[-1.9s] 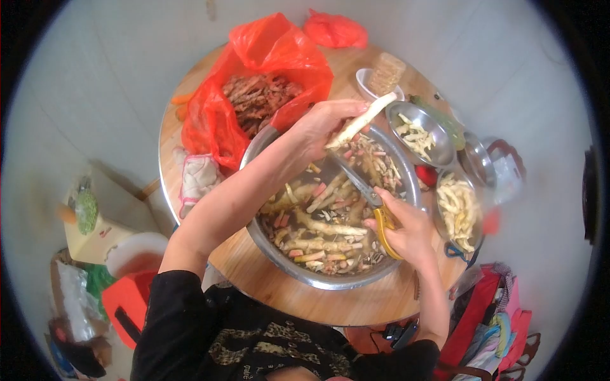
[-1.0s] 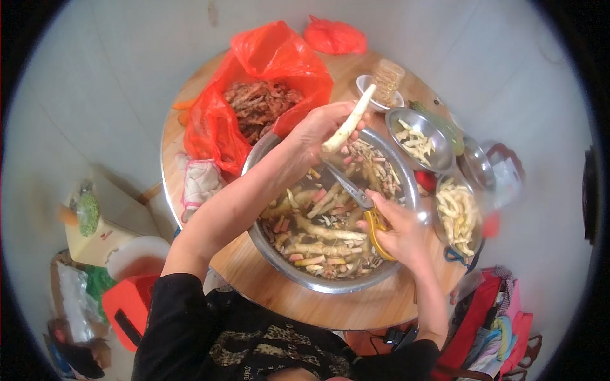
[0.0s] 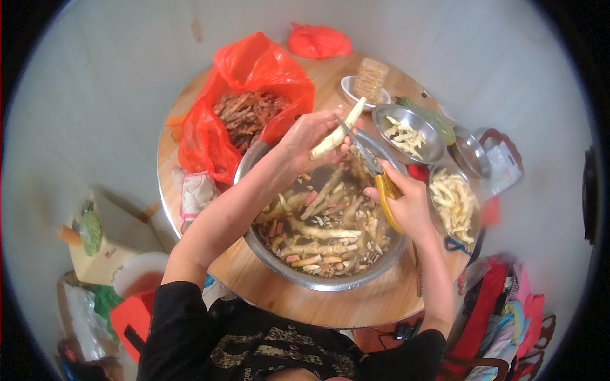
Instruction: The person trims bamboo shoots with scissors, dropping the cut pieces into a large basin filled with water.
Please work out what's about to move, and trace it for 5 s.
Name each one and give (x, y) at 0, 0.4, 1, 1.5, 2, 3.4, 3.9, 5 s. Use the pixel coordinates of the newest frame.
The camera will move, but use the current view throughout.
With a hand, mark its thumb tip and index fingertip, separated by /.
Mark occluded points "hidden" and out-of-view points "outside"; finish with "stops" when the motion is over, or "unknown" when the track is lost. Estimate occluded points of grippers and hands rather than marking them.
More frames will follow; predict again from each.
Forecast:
yellow-handled scissors: (378, 174) (384, 184) (372, 186) (379, 174) (356, 191) (373, 201) (396, 203) (407, 189)
pale tapered bamboo shoot: (339, 131) (337, 131) (337, 128) (333, 127) (323, 117) (332, 122) (403, 122) hidden
left hand: (336, 110)/(353, 125) (337, 118)/(353, 126) (337, 117)/(346, 122) (333, 111)/(340, 119) (318, 101)/(330, 108) (332, 114)/(334, 109) (403, 114)/(403, 116) (348, 169)/(351, 167)
right hand: (368, 192)/(381, 159) (373, 200)/(386, 169) (366, 204)/(378, 172) (367, 192)/(380, 164) (348, 210)/(358, 180) (363, 222)/(377, 191) (378, 216)/(401, 190) (391, 200)/(403, 181)

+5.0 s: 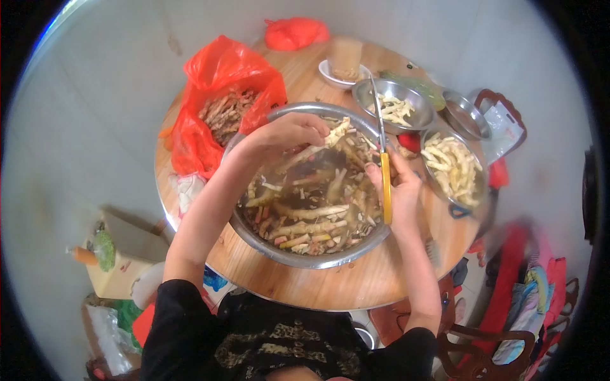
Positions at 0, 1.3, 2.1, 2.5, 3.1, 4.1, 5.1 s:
yellow-handled scissors: (384, 152) (354, 159) (361, 164) (358, 166) (358, 167) (348, 178) (329, 191)
slender curved bamboo shoot: (335, 134) (306, 99) (328, 114) (328, 118) (327, 118) (298, 123) (296, 116)
left hand: (321, 143)/(325, 142) (299, 104)/(302, 102) (314, 121)/(328, 117) (310, 123)/(325, 118) (309, 123)/(325, 119) (299, 110)/(310, 112) (291, 105)/(304, 106)
right hand: (366, 166)/(379, 145) (355, 158)/(341, 164) (355, 165)/(347, 170) (351, 175)/(343, 171) (349, 172)/(347, 167) (332, 199)/(349, 162) (321, 215)/(329, 175)

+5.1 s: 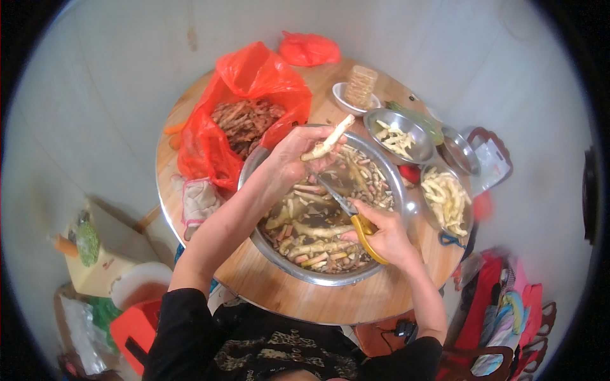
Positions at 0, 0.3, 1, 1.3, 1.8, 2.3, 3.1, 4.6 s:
yellow-handled scissors: (354, 215) (383, 181) (374, 193) (397, 163) (388, 126) (391, 132) (394, 134) (376, 176)
slender curved bamboo shoot: (330, 141) (331, 146) (329, 140) (339, 140) (357, 154) (360, 155) (363, 155) (321, 134)
left hand: (328, 131)/(337, 133) (333, 136)/(343, 138) (329, 129)/(338, 135) (342, 132)/(352, 138) (356, 150)/(362, 145) (356, 151)/(361, 146) (358, 150)/(364, 148) (320, 119)/(332, 124)
right hand: (345, 236)/(354, 200) (366, 198)/(383, 171) (366, 209)/(378, 179) (382, 173)/(387, 163) (373, 144)/(383, 124) (376, 153)/(386, 132) (381, 149)/(386, 132) (367, 192)/(378, 160)

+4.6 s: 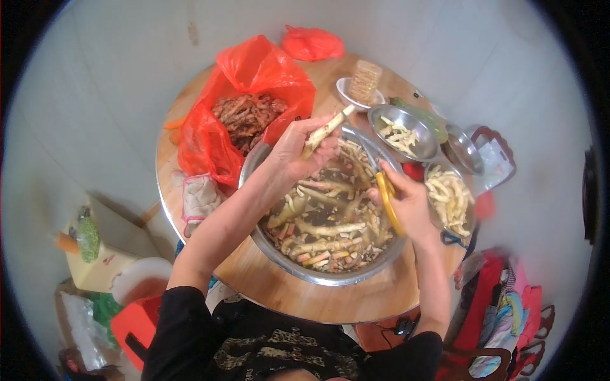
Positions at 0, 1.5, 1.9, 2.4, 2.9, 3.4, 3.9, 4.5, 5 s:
yellow-handled scissors: (380, 174) (350, 209) (347, 203) (351, 195) (361, 194) (396, 197) (348, 188) (350, 186) (368, 171)
slender curved bamboo shoot: (325, 130) (323, 130) (319, 127) (312, 127) (309, 124) (315, 125) stops
left hand: (325, 115)/(337, 120) (323, 113)/(336, 110) (320, 114)/(332, 114) (316, 114)/(327, 119) (308, 107)/(318, 109) (319, 110)/(329, 120) (314, 112)/(323, 118) (317, 117)/(327, 119) (317, 116)/(321, 121)
right hand: (372, 190)/(382, 159) (345, 229)/(350, 194) (345, 220)/(348, 184) (351, 215)/(348, 179) (361, 218)/(362, 181) (400, 228)/(402, 185) (355, 206)/(352, 171) (356, 205)/(354, 171) (362, 195)/(370, 160)

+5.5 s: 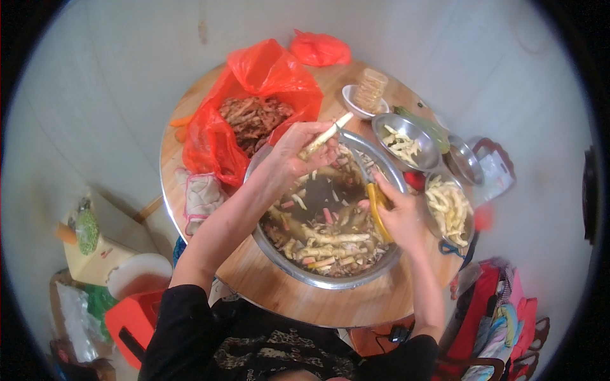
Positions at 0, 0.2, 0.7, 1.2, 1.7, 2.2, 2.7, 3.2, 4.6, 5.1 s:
yellow-handled scissors: (370, 184) (357, 204) (357, 201) (342, 208) (356, 203) (360, 196) (351, 208) (364, 195) (372, 194) (366, 190)
left hand: (329, 123)/(335, 129) (328, 124)/(331, 129) (328, 122)/(332, 127) (321, 114)/(329, 118) (318, 108)/(329, 115) (333, 119)/(344, 126) (324, 114)/(334, 122) (328, 112)/(333, 112) (330, 123)/(345, 121) (330, 114)/(352, 119)
right hand: (368, 207)/(373, 174) (357, 223)/(358, 189) (355, 221)/(360, 187) (350, 226)/(346, 193) (357, 225)/(360, 187) (362, 215)/(366, 180) (360, 223)/(356, 192) (367, 217)/(364, 182) (369, 217)/(369, 184) (368, 208)/(367, 177)

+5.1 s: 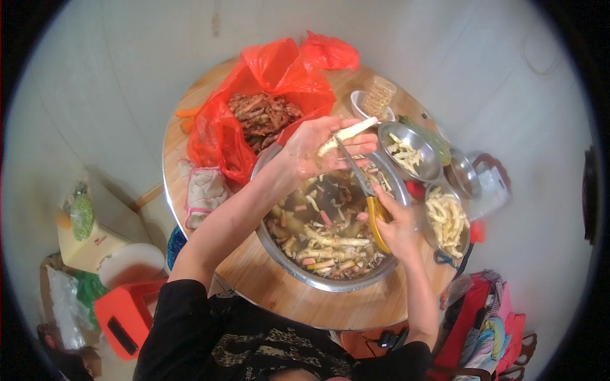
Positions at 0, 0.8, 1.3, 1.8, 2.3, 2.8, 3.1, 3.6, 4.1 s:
yellow-handled scissors: (371, 196) (381, 193) (377, 197) (372, 199) (360, 209) (371, 200) (377, 201) (376, 203) (373, 206)
slender curved bamboo shoot: (346, 133) (344, 132) (342, 136) (344, 137) (343, 142) (347, 145) (350, 146) (335, 136) (340, 141)
left hand: (343, 119)/(363, 125) (342, 117)/(364, 119) (340, 122)/(359, 122) (331, 110)/(365, 127) (324, 98)/(361, 135) (326, 99)/(354, 120) (327, 98)/(349, 121) (341, 129)/(347, 131) (343, 127)/(358, 136)
right hand: (371, 214)/(373, 183) (374, 214)/(384, 182) (374, 219)/(381, 186) (368, 218)/(374, 185) (355, 227)/(365, 197) (362, 218)/(370, 198) (366, 221)/(374, 200) (366, 223)/(377, 195) (363, 227)/(374, 196)

